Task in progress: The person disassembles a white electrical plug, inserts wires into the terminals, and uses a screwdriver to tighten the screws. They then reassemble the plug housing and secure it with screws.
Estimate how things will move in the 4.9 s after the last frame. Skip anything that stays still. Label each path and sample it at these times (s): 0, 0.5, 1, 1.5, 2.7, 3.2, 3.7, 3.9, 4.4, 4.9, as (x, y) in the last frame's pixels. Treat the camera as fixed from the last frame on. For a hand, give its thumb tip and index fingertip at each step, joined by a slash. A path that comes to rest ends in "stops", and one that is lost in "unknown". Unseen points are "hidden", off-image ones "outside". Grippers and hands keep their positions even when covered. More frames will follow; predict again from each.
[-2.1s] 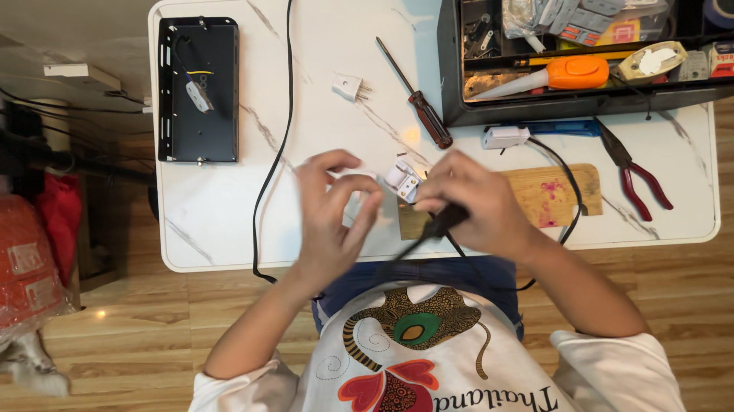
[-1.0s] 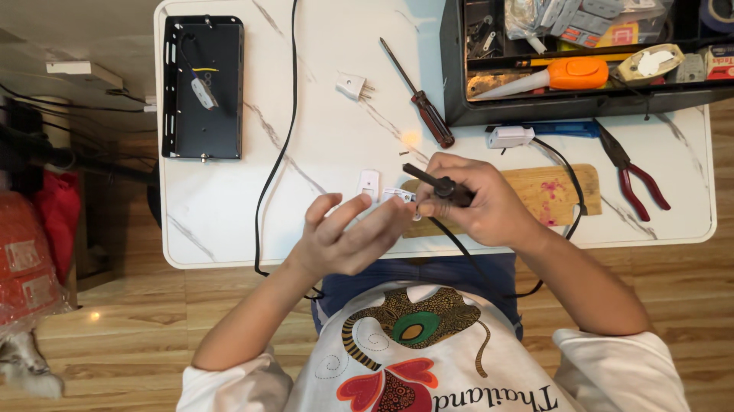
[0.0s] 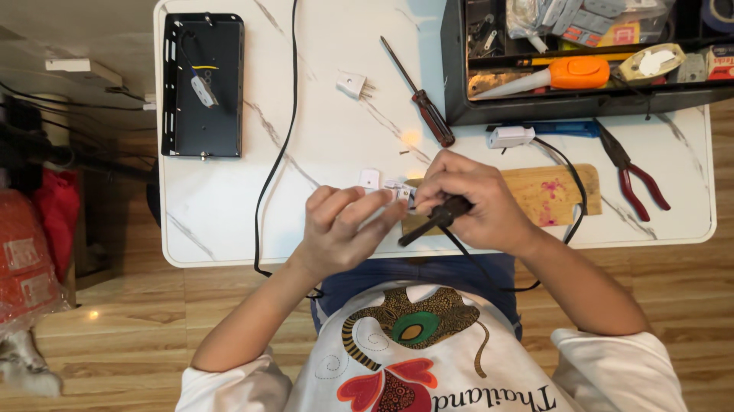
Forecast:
black-handled screwdriver: (440, 217) (430, 252) (437, 203) (450, 199) (432, 216) (456, 166) (431, 198) (422, 200) (428, 189) (443, 168)
open white plug with exposed terminals: (400, 196) (400, 188) (400, 198) (401, 194) (396, 190) (392, 187) (403, 188) (403, 189) (401, 192) (372, 182)
short black power cord: (530, 287) (523, 286) (527, 286) (530, 286) (523, 285) (523, 290) (513, 290) (514, 288) (518, 285) (516, 282)
left hand: (397, 207)/(397, 206) (388, 215)/(389, 211) (391, 208)/(395, 209) (387, 215)/(378, 205) (392, 205)/(389, 197) (393, 195)/(395, 154) (392, 182)/(415, 170) (393, 185)/(413, 171) (388, 191)/(402, 170) (351, 178)/(375, 156)
right hand: (421, 207)/(421, 199) (424, 218)/(420, 204) (427, 211)/(419, 198) (428, 202)/(423, 195) (420, 205)/(415, 197) (418, 203)/(421, 196) (430, 214)/(425, 196) (430, 216)/(423, 198) (419, 219)/(422, 203) (434, 199)/(436, 182)

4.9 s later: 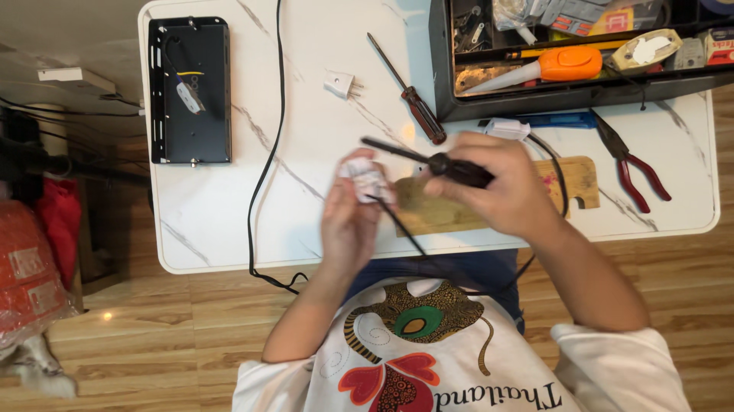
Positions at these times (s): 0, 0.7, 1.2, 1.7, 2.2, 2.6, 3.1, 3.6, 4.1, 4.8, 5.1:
black-handled screwdriver: (437, 164) (446, 149) stops
open white plug with exposed terminals: (366, 181) (386, 181) (402, 208) (409, 220) (404, 222) (405, 233) (411, 228) (414, 224) (413, 223) (411, 216) (413, 216)
short black power cord: (514, 278) (520, 253) (557, 274) (568, 253) (563, 256) (563, 267) (558, 266) (568, 271) (584, 259) (580, 263) (577, 272)
left hand: (344, 177)/(368, 153) (370, 186)/(379, 160) (396, 216)/(398, 187) (392, 222)/(408, 200) (387, 223)/(404, 198) (394, 241)/(408, 209) (400, 237)/(413, 206) (412, 229)/(419, 204) (411, 228)/(417, 204) (411, 227)/(413, 198) (418, 231)/(413, 198)
right hand: (428, 196)/(431, 179) (417, 233)/(438, 199) (427, 227)/(426, 209) (430, 241)/(433, 229) (433, 240)/(434, 229) (438, 254)/(437, 243) (437, 246)/(443, 234) (439, 238)/(444, 231) (446, 247)/(436, 235) (457, 250)/(443, 231) (449, 250)/(438, 230)

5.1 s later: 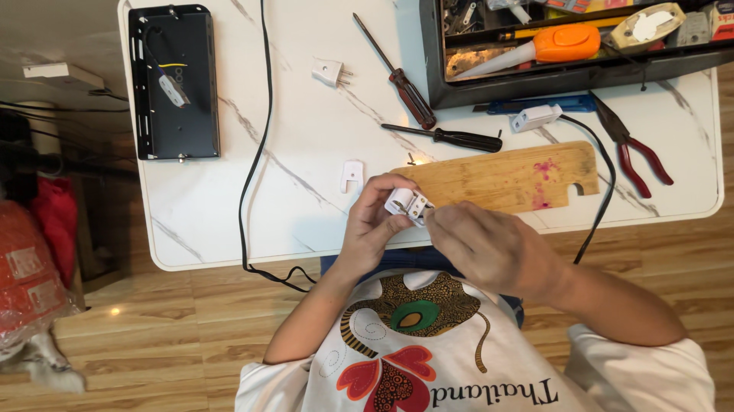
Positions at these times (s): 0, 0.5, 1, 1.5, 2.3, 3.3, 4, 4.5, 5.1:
open white plug with exposed terminals: (409, 206) (411, 209) (414, 207) (399, 174) (407, 155) (434, 260) (463, 317) (432, 207) (429, 193)
closed white plug on cord: (536, 118) (536, 118) (536, 118) (536, 118) (605, 126) hidden hidden hidden hidden
short black power cord: (577, 259) (569, 273) (538, 260) (558, 266) (491, 258) (402, 273) (406, 271) (409, 270) (414, 268)
left hand: (415, 222)/(409, 188) (418, 230)/(407, 186) (413, 225)/(417, 187) (406, 194)/(393, 146) (409, 177)/(391, 116) (421, 258)/(422, 215) (419, 326)/(420, 275) (398, 208)/(391, 205) (400, 192)/(398, 186)
right hand: (446, 240)/(434, 220) (432, 227)/(435, 218) (427, 216)/(429, 212) (419, 187)/(421, 180) (588, 139)/(606, 109) (442, 279)/(437, 240) (465, 337)/(476, 294) (426, 223)/(447, 190) (429, 213)/(453, 182)

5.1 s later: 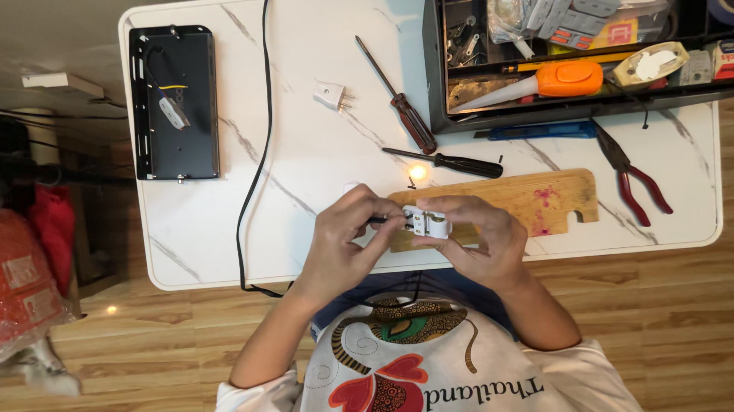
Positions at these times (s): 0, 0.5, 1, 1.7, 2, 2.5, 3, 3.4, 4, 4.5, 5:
black-handled screwdriver: (442, 160) (442, 160) (442, 160) (442, 160) (446, 153) (482, 171) (442, 192) (443, 199) (460, 169) (448, 174) (428, 169)
open white plug with exposed terminals: (427, 223) (426, 222) (429, 220) (418, 202) (369, 176) (369, 165) (380, 161) (380, 157) (406, 173) (400, 179) (387, 193)
short black power cord: (411, 300) (418, 309) (421, 314) (390, 329) (375, 317) (375, 318) (383, 317) (395, 317) (385, 320) (378, 326) (400, 340)
left hand: (398, 222)/(396, 216) (403, 223)/(397, 218) (404, 220)/(397, 219) (401, 207)/(420, 172) (357, 193)/(365, 155) (351, 183)/(358, 143) (370, 181)/(363, 135) (378, 180)/(358, 135) (384, 182)/(379, 149) (378, 196)/(359, 155) (363, 197)/(389, 159)
right hand: (426, 240)/(452, 214) (424, 243)/(457, 212) (425, 240)/(464, 211) (421, 218)/(426, 170) (461, 173)/(462, 156) (504, 191)/(506, 166) (489, 197)/(461, 180) (500, 222)/(461, 196) (466, 185)/(475, 165) (409, 183)/(413, 176) (404, 189)/(402, 181)

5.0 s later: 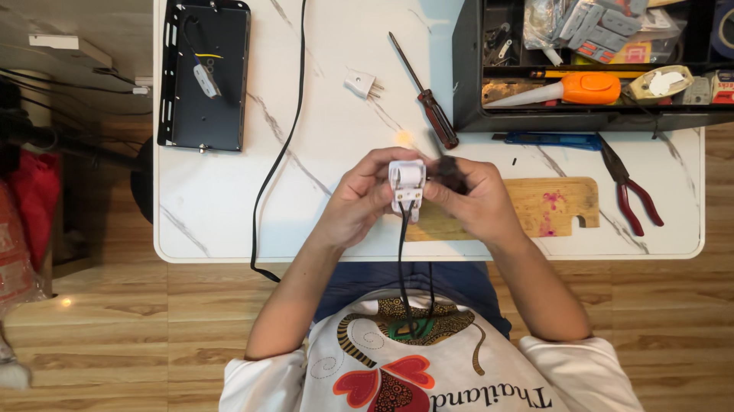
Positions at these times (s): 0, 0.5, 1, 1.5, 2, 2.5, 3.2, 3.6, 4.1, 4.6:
black-handled screwdriver: (446, 167) (491, 215) (487, 217) (483, 207) (473, 202) (478, 206) (470, 206) (473, 210) (490, 205) (480, 210)
open white plug with exposed terminals: (407, 185) (389, 186) (395, 188) (401, 190) (396, 191) (402, 193) (396, 191) stops
short black power cord: (413, 330) (436, 322) (445, 329) (454, 335) (452, 337) (454, 339) (448, 336) (453, 333) (447, 334) (450, 338)
left hand: (390, 185)/(414, 152) (379, 195)/(393, 160) (396, 200)/(399, 166) (400, 200)/(403, 168) (395, 198)/(401, 171) (400, 201)/(405, 174) (393, 197)/(398, 172) (397, 201)/(398, 174) (387, 199)/(392, 171) (394, 204)/(397, 174)
right hand: (422, 183)/(420, 177) (515, 218)/(522, 200) (523, 223)/(515, 211) (521, 228)/(536, 193) (525, 236)/(524, 201) (524, 235)/(519, 185) (511, 234)/(494, 194) (514, 239)/(500, 201) (541, 220)/(514, 201) (516, 234)/(499, 201)

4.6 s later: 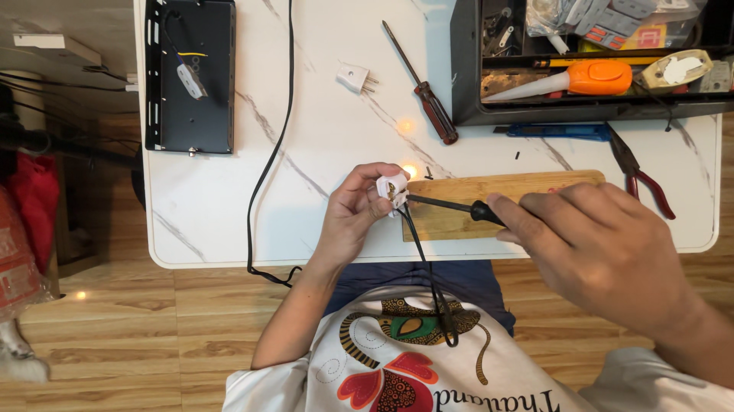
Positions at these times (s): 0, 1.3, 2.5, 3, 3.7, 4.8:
black-handled screwdriver: (479, 211) (456, 213) (457, 218) (439, 239) (425, 193) (461, 184)
open white plug with exposed terminals: (393, 191) (396, 198) (388, 208) (391, 203) (345, 192) (382, 227)
short black power cord: (451, 340) (464, 332) (459, 315) (456, 317) (472, 247) (513, 254)
left hand: (392, 203)/(395, 172) (387, 208)/(392, 177) (397, 219)/(401, 205) (402, 210)/(399, 191) (356, 199)/(358, 185) (398, 245)/(397, 213)
right hand: (518, 234)/(500, 200) (422, 227)/(428, 222) (425, 231)/(425, 209) (426, 222)/(423, 214) (410, 203)/(426, 186) (466, 198)/(472, 179)

